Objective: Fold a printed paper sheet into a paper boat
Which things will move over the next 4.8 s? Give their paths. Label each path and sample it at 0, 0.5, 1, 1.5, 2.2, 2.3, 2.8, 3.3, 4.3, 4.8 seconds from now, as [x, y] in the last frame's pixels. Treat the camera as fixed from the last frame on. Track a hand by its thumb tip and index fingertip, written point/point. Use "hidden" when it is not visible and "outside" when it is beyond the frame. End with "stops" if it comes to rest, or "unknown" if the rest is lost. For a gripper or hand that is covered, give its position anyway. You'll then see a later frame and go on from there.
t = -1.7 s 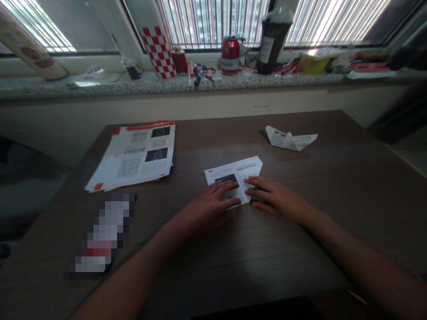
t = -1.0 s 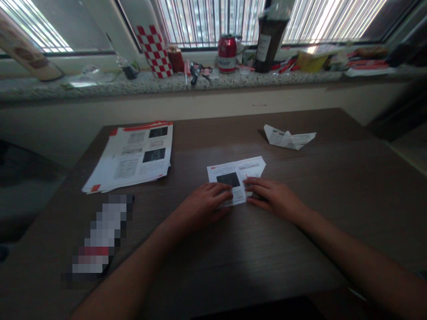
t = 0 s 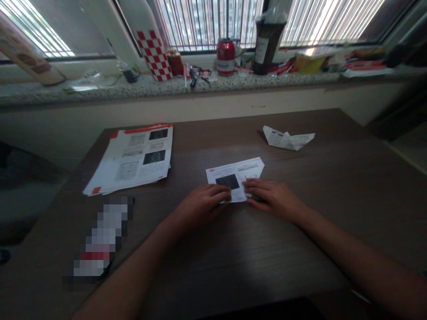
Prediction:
left hand: [225, 204]/[231, 202] [223, 203]/[225, 203] [225, 197]/[224, 191] [226, 195]/[228, 191] [230, 211]/[238, 192] [231, 212]/[238, 191] [234, 211]/[238, 190] [234, 201]/[239, 189] [235, 200]/[239, 186] [236, 201]/[240, 185]
right hand: [249, 201]/[244, 194] [250, 209]/[240, 197] [250, 215]/[237, 207] [250, 214]/[236, 207] [250, 198]/[240, 188] [249, 197]/[239, 187] [248, 198]/[238, 184] [243, 201]/[237, 185] [247, 199]/[236, 185] [248, 198]/[236, 185]

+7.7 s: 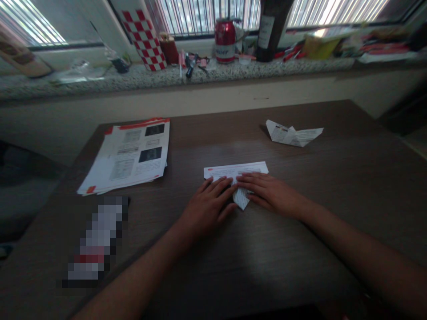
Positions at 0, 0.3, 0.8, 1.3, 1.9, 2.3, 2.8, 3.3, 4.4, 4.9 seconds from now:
left hand: [235, 206]/[239, 186] [234, 205]/[237, 186] [233, 208]/[238, 186] [232, 227]/[241, 206] [233, 232]/[244, 211] [232, 229]/[242, 211] [226, 222]/[237, 202] [220, 214]/[232, 197] [214, 208]/[225, 190] [213, 209]/[224, 191]
right hand: [248, 198]/[235, 185] [248, 198]/[235, 185] [247, 198]/[234, 187] [247, 198]/[235, 188] [247, 198]/[234, 188] [247, 198]/[235, 187] [242, 208]/[235, 188] stops

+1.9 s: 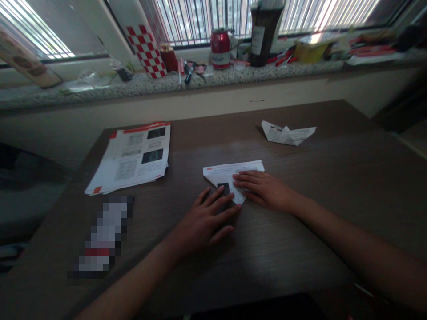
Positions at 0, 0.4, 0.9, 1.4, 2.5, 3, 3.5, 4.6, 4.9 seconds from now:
printed paper sheet being folded: [235, 179] [235, 178] [235, 179] [235, 179] [234, 179] [234, 178] [234, 179] [223, 187] [223, 193]
left hand: [231, 228]/[242, 208] [230, 225]/[240, 208] [225, 218]/[235, 199] [219, 210]/[230, 195] [213, 206]/[223, 188] [212, 206]/[222, 189] [208, 203]/[214, 185] [212, 201]/[222, 190] [221, 206]/[229, 191]
right hand: [245, 195]/[232, 186] [244, 195]/[233, 185] [240, 204]/[233, 186] [240, 204]/[233, 186] [243, 206]/[233, 188] [241, 206]/[232, 187] [242, 206]/[231, 185] [246, 191]/[233, 188] [243, 181]/[234, 179]

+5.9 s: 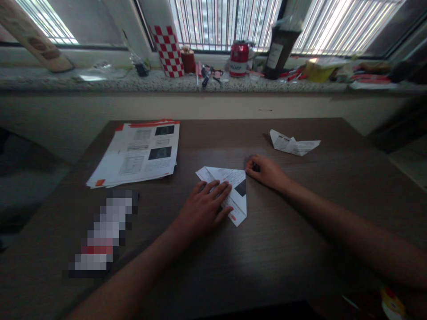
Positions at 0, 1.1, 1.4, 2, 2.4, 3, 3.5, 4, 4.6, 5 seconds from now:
right hand: [247, 170]/[248, 171] [246, 176]/[247, 177] [245, 186]/[248, 188] [247, 215]/[249, 216] [248, 191]/[250, 192] [247, 173]/[248, 174] [248, 192]/[250, 194] [248, 199]/[251, 201] [248, 217]/[249, 220] [252, 191]/[244, 184]

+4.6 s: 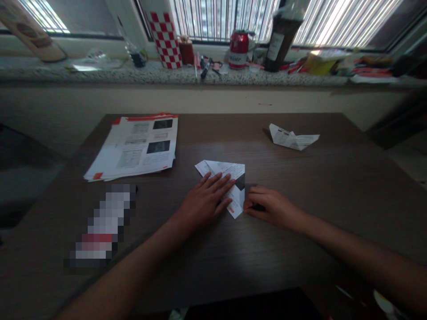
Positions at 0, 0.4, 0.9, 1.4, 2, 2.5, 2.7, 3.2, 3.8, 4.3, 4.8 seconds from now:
printed paper sheet being folded: [225, 182] [224, 182] [229, 182] [231, 185] [233, 186] [233, 189] [233, 189] [232, 190] [232, 190] [233, 191] [237, 190]
left hand: [231, 201]/[235, 182] [230, 200]/[234, 185] [228, 202]/[233, 187] [223, 207]/[230, 189] [223, 200]/[230, 193] [226, 193]/[228, 187] [225, 191]/[229, 184] [222, 191]/[229, 187] [224, 199]/[233, 191] [229, 212]/[239, 195] [236, 214]/[242, 193]
right hand: [247, 209]/[247, 213] [251, 185]/[242, 178] [246, 203]/[237, 184] [250, 203]/[241, 187] [247, 201]/[239, 191] [243, 191]/[239, 185] [244, 190]/[238, 184] [247, 194]/[235, 185] [248, 198]/[236, 186] [248, 196]/[237, 181] [249, 198]/[237, 186]

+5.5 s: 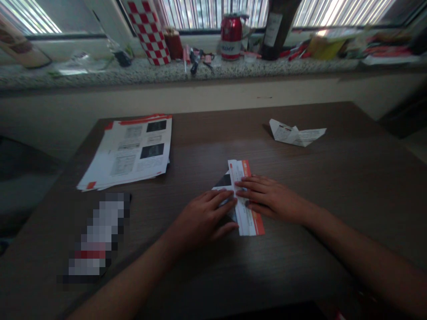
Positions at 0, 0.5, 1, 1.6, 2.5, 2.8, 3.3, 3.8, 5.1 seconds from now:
left hand: [236, 225]/[238, 203] [235, 222]/[240, 201] [235, 220]/[239, 198] [239, 216]/[240, 196] [237, 214]/[238, 191] [237, 213]/[239, 191] [238, 214]/[239, 191] [238, 214]/[238, 191] [237, 212]/[235, 189]
right hand: [250, 207]/[235, 195] [249, 204]/[234, 194] [244, 208]/[235, 194] [244, 208]/[236, 193] [245, 196]/[234, 185] [245, 192]/[237, 185] [243, 185]/[243, 185] [239, 170]/[240, 172] [240, 177]/[243, 177]

